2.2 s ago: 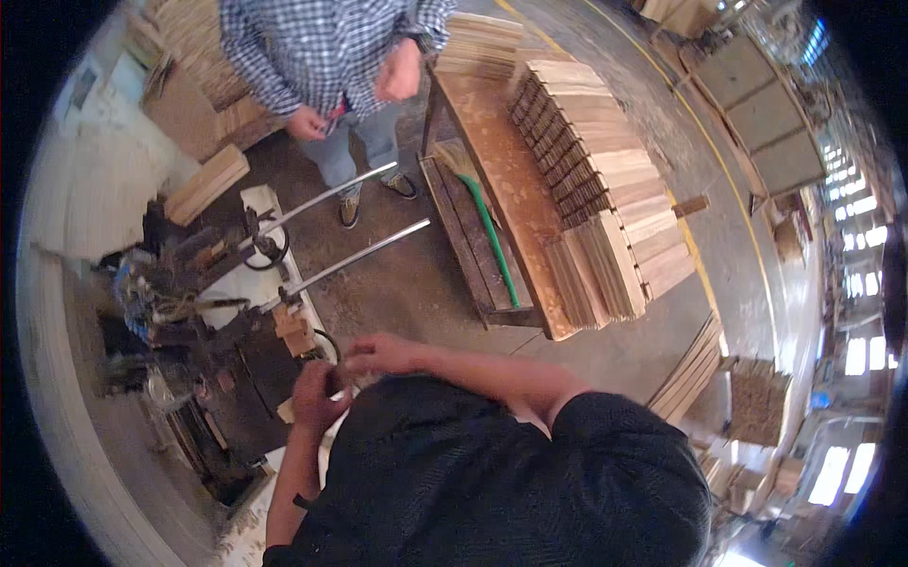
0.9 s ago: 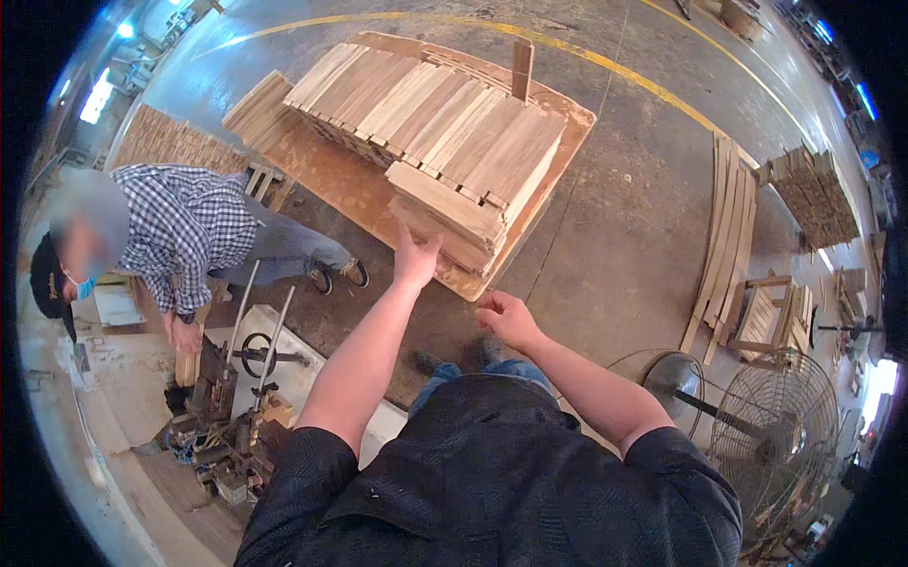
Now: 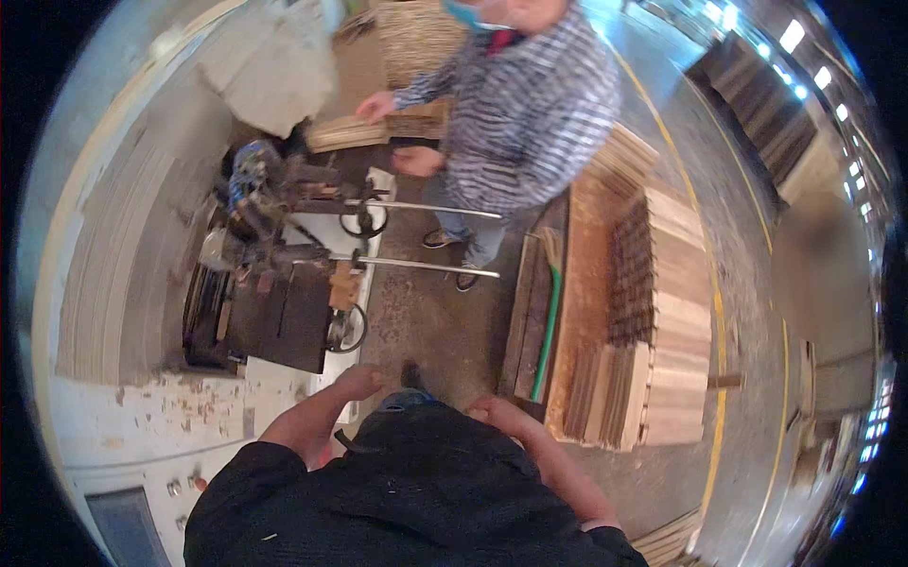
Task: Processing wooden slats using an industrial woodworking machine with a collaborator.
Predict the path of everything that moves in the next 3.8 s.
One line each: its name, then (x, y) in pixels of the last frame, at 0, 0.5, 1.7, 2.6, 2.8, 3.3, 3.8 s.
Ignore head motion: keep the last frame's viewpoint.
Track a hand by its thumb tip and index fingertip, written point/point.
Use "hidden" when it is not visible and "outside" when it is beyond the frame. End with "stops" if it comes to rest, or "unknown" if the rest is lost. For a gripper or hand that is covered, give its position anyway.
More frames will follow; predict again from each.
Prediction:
left hand: (382, 386)/(376, 375) (344, 334)/(338, 312) (345, 344)/(308, 327) (481, 388)/(487, 397) (482, 391)/(478, 398) (476, 397)/(472, 405) (475, 411)/(470, 416)
right hand: (467, 423)/(460, 413) (434, 322)/(435, 298) (456, 284)/(465, 277) (461, 263)/(467, 250) (459, 267)/(465, 255) (463, 274)/(468, 261) (463, 286)/(468, 273)

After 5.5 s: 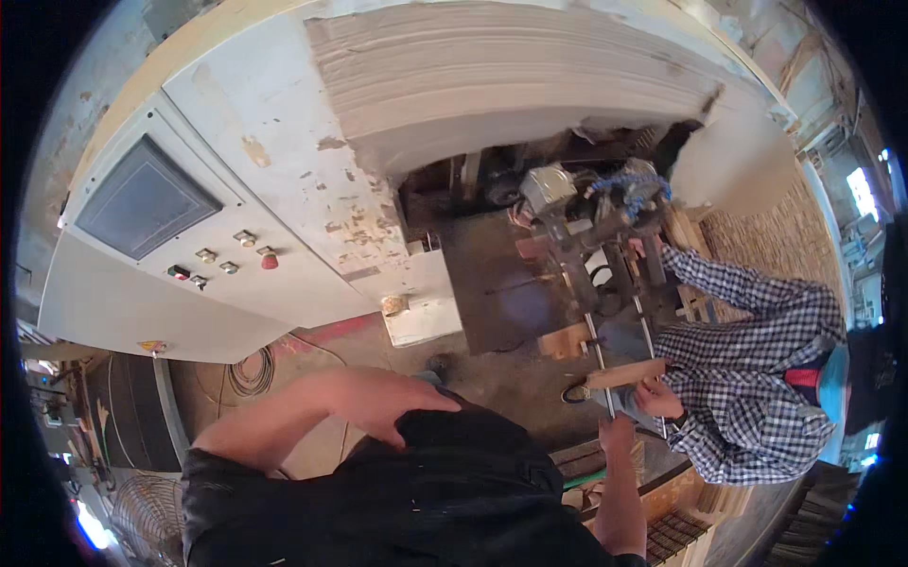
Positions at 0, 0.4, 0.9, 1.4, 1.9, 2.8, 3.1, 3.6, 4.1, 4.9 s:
short wooden slat: (624, 374) (624, 374) (624, 374) (617, 353) (526, 306) (500, 309) (501, 312) (502, 311) (512, 305) (529, 252)
left hand: (412, 441)/(467, 406) (375, 385)/(443, 385) (465, 374)/(481, 362) (493, 367)/(497, 358) (512, 359)/(511, 356) (503, 329)/(508, 323) (505, 327)/(512, 325) (502, 330)/(511, 329) (500, 323)/(509, 317) (538, 260)/(532, 242)
right hand: (602, 418)/(612, 419) (608, 420)/(617, 421) (618, 401)/(626, 406) (588, 384)/(584, 382) (516, 367)/(512, 367) (599, 418)/(600, 424) (590, 416)/(596, 425) (591, 418)/(595, 425) (589, 420)/(597, 428) (596, 427)/(602, 438)

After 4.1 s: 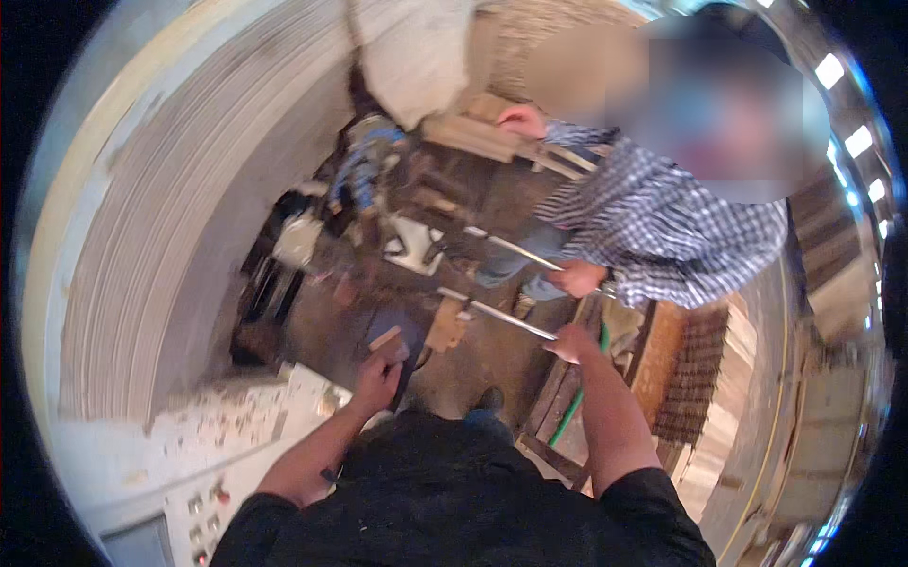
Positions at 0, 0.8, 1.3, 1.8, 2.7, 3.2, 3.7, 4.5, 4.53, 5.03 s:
short wooden slat: (386, 344) (359, 283) (362, 293) (359, 297) (354, 291) (354, 286) (358, 284) (352, 286) (347, 288) (340, 289)
left hand: (393, 364)/(395, 353) (373, 283)/(356, 271) (368, 292)/(365, 284) (376, 293)/(371, 294) (365, 287)/(367, 292) (367, 285)/(367, 284) (365, 289)/(365, 284) (354, 277)/(354, 278) (350, 280)/(350, 280) (343, 276)/(345, 273)

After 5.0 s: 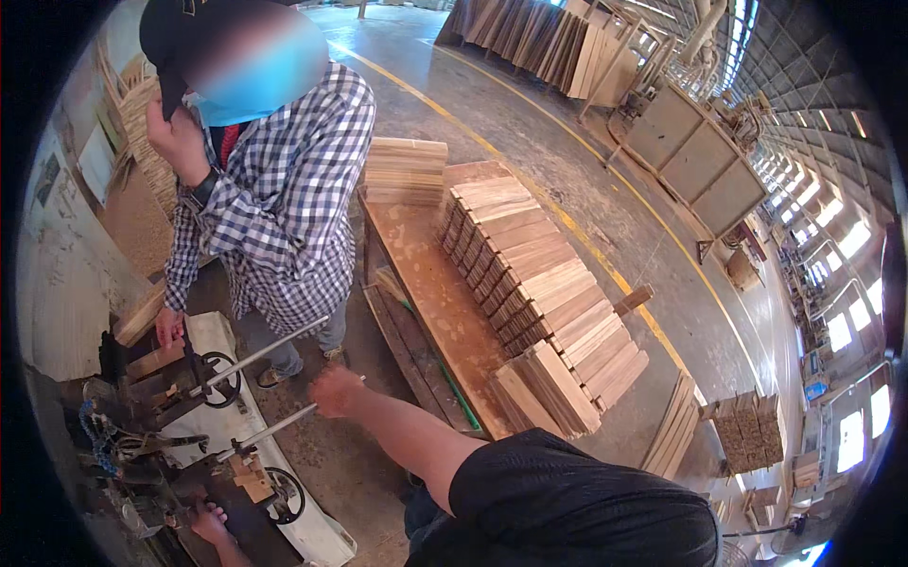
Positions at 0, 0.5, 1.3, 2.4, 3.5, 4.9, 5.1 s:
short wooden slat: (201, 510) (200, 507) (196, 501) (202, 496) stops
left hand: (192, 500)/(193, 495) (188, 521)/(194, 505) (204, 498)/(207, 500) (220, 491)/(205, 483) stops

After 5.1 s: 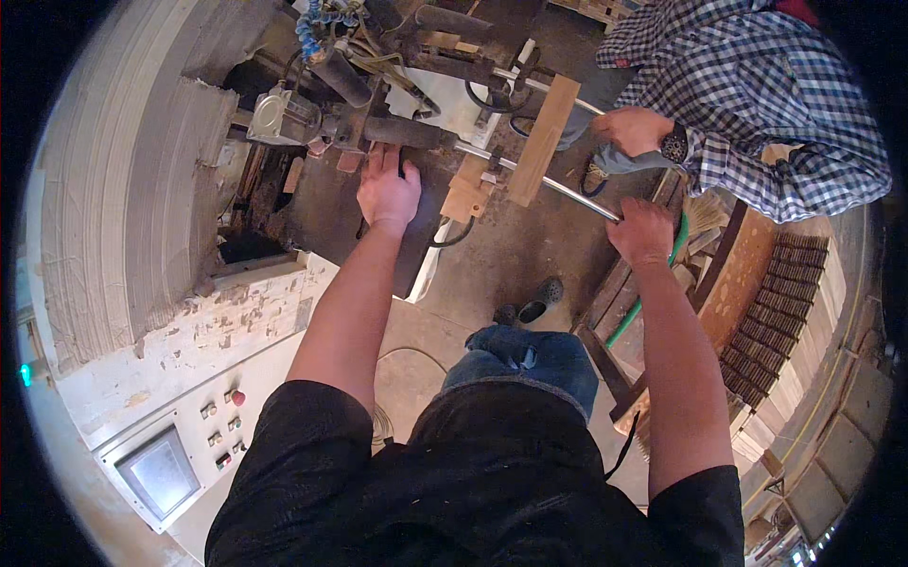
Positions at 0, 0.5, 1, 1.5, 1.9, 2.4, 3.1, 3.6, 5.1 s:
short wooden slat: (383, 146) (383, 145) (382, 145) (381, 147) (383, 146) (382, 147) (362, 150) (360, 204) (532, 251)
short wooden slat: (543, 140) (543, 140) (543, 140) (543, 140) (543, 140) (543, 140) (543, 140) (543, 136) (382, 160)
left hand: (407, 163)/(394, 139) (409, 163)/(395, 141) (410, 163)/(396, 143) (410, 163)/(397, 143) (410, 162)/(397, 142) (410, 164)/(394, 143) (397, 162)/(377, 148) (420, 224)/(415, 191) (383, 144)/(383, 141)
right hand: (611, 217)/(625, 211) (615, 220)/(627, 215) (615, 220)/(627, 215) (615, 219)/(626, 217) (615, 218)/(628, 215) (615, 218)/(627, 215) (605, 225)/(619, 215) (538, 188)/(532, 201) (530, 310)/(549, 288)

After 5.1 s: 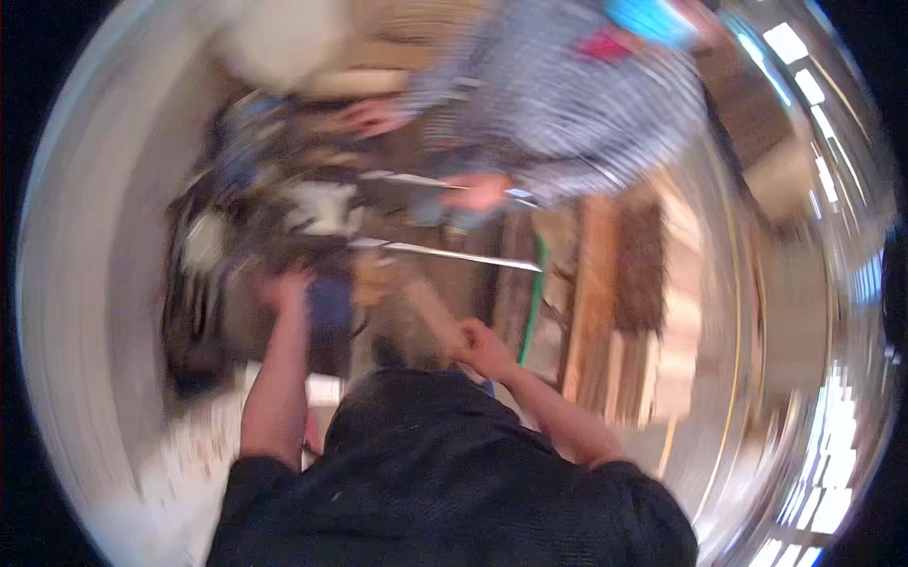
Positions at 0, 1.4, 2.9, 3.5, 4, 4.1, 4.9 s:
short wooden slat: (431, 308) (613, 380) (612, 380) hidden hidden hidden hidden
short wooden slat: (281, 274) (258, 269) (282, 270) (280, 275) (282, 261) stops
left hand: (278, 258)/(274, 256) (262, 252)/(268, 263) (293, 264)/(290, 264) (292, 280)/(286, 272) (300, 290)/(292, 281) (317, 319)/(305, 308) (326, 329)/(303, 326)
right hand: (447, 354)/(454, 332) (579, 357)/(595, 353) (536, 297)/(554, 274) (493, 279)/(508, 273) (495, 274)/(509, 268) (496, 275)/(510, 268) (502, 267)/(511, 257)

